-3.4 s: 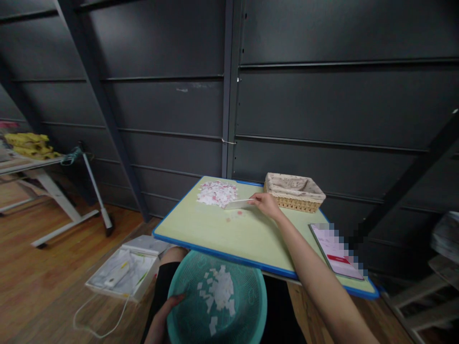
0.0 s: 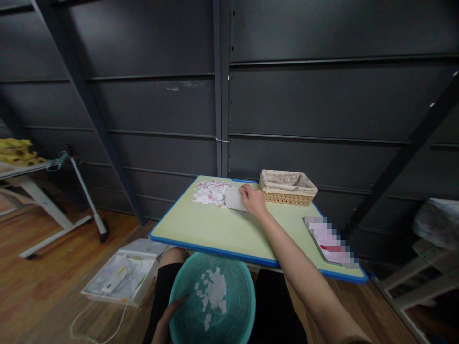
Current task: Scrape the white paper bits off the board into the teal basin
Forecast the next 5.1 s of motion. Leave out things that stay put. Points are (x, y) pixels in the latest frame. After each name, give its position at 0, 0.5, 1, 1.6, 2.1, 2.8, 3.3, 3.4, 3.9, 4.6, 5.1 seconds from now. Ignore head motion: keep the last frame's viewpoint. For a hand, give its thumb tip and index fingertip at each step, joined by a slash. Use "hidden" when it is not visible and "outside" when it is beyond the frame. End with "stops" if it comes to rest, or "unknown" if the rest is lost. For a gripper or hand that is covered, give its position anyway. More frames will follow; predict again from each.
white paper bit: hidden hidden hidden hidden (228, 208) (228, 208) (225, 214) (226, 214) (224, 216) (223, 217) (224, 221)

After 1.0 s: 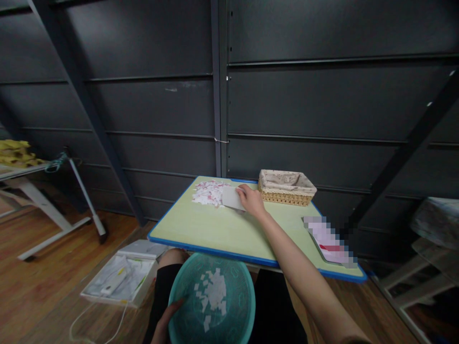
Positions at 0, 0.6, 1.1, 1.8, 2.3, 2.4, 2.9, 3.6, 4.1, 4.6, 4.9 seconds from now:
white plastic scraper: (232, 198) (236, 200) (238, 200) (238, 199) (238, 201) (238, 201) (233, 204) (235, 205) (238, 207) (231, 220) (235, 216)
white paper bit: hidden hidden (227, 208) (227, 208) (225, 214) (225, 214) (223, 217) (222, 217) (223, 221) (216, 239) (216, 239)
right hand: (238, 190)/(237, 189) (241, 190)/(240, 189) (243, 190)/(243, 190) (242, 191)/(242, 192) (243, 189)/(242, 189) (242, 189)/(241, 190) (237, 193)/(235, 192) (239, 193)/(237, 193) (241, 193)/(238, 195) (232, 203)/(230, 206) (236, 201)/(235, 204)

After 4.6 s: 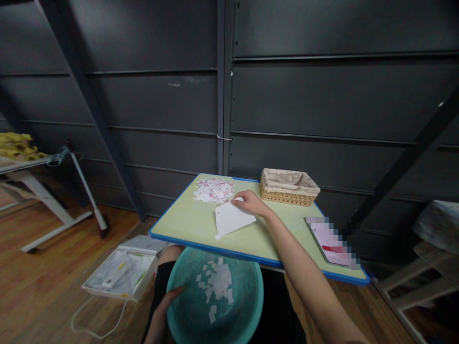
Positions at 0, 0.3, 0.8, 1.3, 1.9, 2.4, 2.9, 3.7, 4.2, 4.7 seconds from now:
white plastic scraper: (232, 218) (237, 214) (228, 221) (223, 224) (231, 199) (233, 202) (234, 203) (226, 221) (238, 190) (232, 195)
left hand: (184, 289)/(190, 284) (181, 286)/(189, 281) (180, 288)/(186, 286) (178, 289)/(182, 285) (175, 288)/(180, 285) (179, 290)/(181, 287) (178, 288)/(179, 289) (180, 287)/(181, 282) (179, 289)/(173, 279) (177, 290)/(175, 286)
right hand: (234, 201)/(232, 204) (238, 199)/(237, 202) (228, 206)/(227, 209) (223, 205)/(223, 209) (240, 188)/(237, 189) (238, 191)/(235, 191) (240, 190)/(237, 191) (227, 204)/(226, 208) (247, 182)/(245, 184) (241, 189)/(237, 189)

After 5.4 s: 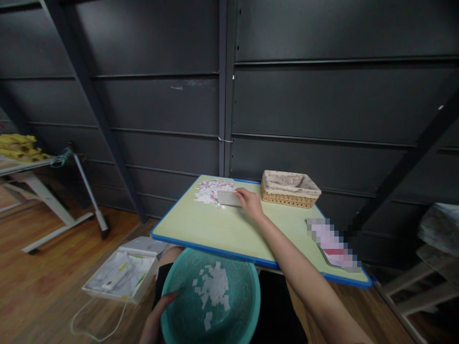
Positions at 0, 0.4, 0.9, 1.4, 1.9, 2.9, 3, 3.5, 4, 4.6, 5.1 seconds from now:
white plastic scraper: (229, 199) (233, 198) (235, 201) (234, 201) (232, 202) (234, 202) (236, 203) (235, 203) (235, 207) (234, 206) (230, 206)

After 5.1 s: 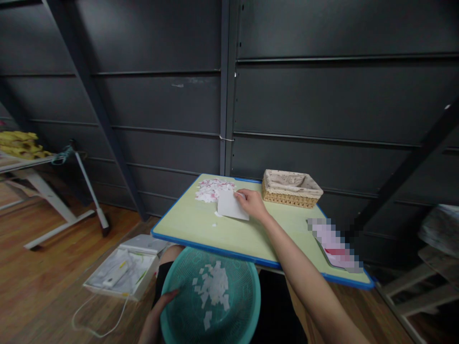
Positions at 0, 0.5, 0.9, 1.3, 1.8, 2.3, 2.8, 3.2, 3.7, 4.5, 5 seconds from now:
white plastic scraper: (231, 205) (243, 206) (242, 209) (239, 213) (232, 231) (239, 200) (239, 208) (231, 212) (238, 212) (233, 222) (235, 217)
white paper bit: (218, 214) (226, 222) (225, 223) (223, 226) (221, 257) hidden hidden hidden hidden hidden hidden
white paper bit: (214, 225) (214, 225) (214, 225) (214, 225) (214, 225) (214, 225) (214, 225) (221, 233) (222, 233) (220, 241) (220, 241)
left hand: (179, 290)/(181, 292) (182, 290)/(180, 290) (181, 289)/(183, 291) (183, 288)/(185, 288) (184, 286)/(189, 283) (183, 286)/(188, 286) (181, 286)/(185, 286) (182, 286)/(187, 283) stops
right hand: (236, 194)/(232, 195) (247, 193)/(243, 196) (245, 195)/(243, 197) (243, 198)/(240, 201) (230, 212)/(229, 215) (248, 187)/(245, 189) (244, 195)/(240, 198) (235, 198)/(233, 201) (241, 198)/(239, 202) (233, 206)/(233, 209) (236, 202)/(235, 205)

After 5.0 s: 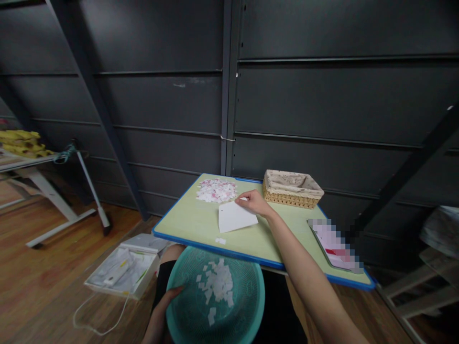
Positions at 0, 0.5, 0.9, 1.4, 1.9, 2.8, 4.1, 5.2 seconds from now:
white plastic scraper: (235, 217) (234, 218) (235, 214) (237, 219) (236, 221) (237, 223) (236, 242) (239, 246)
right hand: (237, 201)/(236, 205) (234, 203)/(233, 207) (238, 199)/(237, 203) (237, 204)/(236, 207) (236, 205)/(235, 208) (235, 206)/(235, 209) (252, 247)/(244, 243) (255, 248)/(249, 251)

